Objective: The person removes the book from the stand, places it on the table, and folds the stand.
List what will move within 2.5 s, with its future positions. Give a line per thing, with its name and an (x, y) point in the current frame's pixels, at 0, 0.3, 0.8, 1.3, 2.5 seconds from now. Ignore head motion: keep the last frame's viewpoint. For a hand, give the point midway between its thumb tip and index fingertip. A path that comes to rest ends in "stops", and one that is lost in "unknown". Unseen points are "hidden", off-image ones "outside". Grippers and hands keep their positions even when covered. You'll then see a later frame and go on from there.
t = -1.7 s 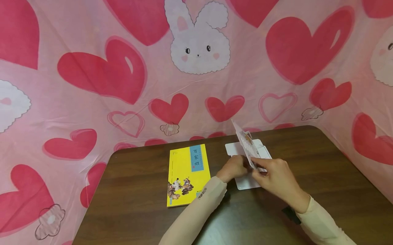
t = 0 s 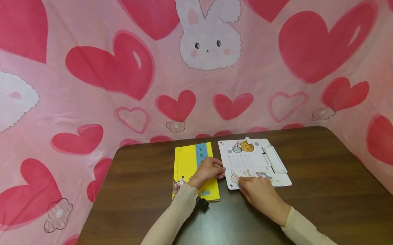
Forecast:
right hand: (242, 191) (242, 195) (246, 190) (271, 170) (280, 173)

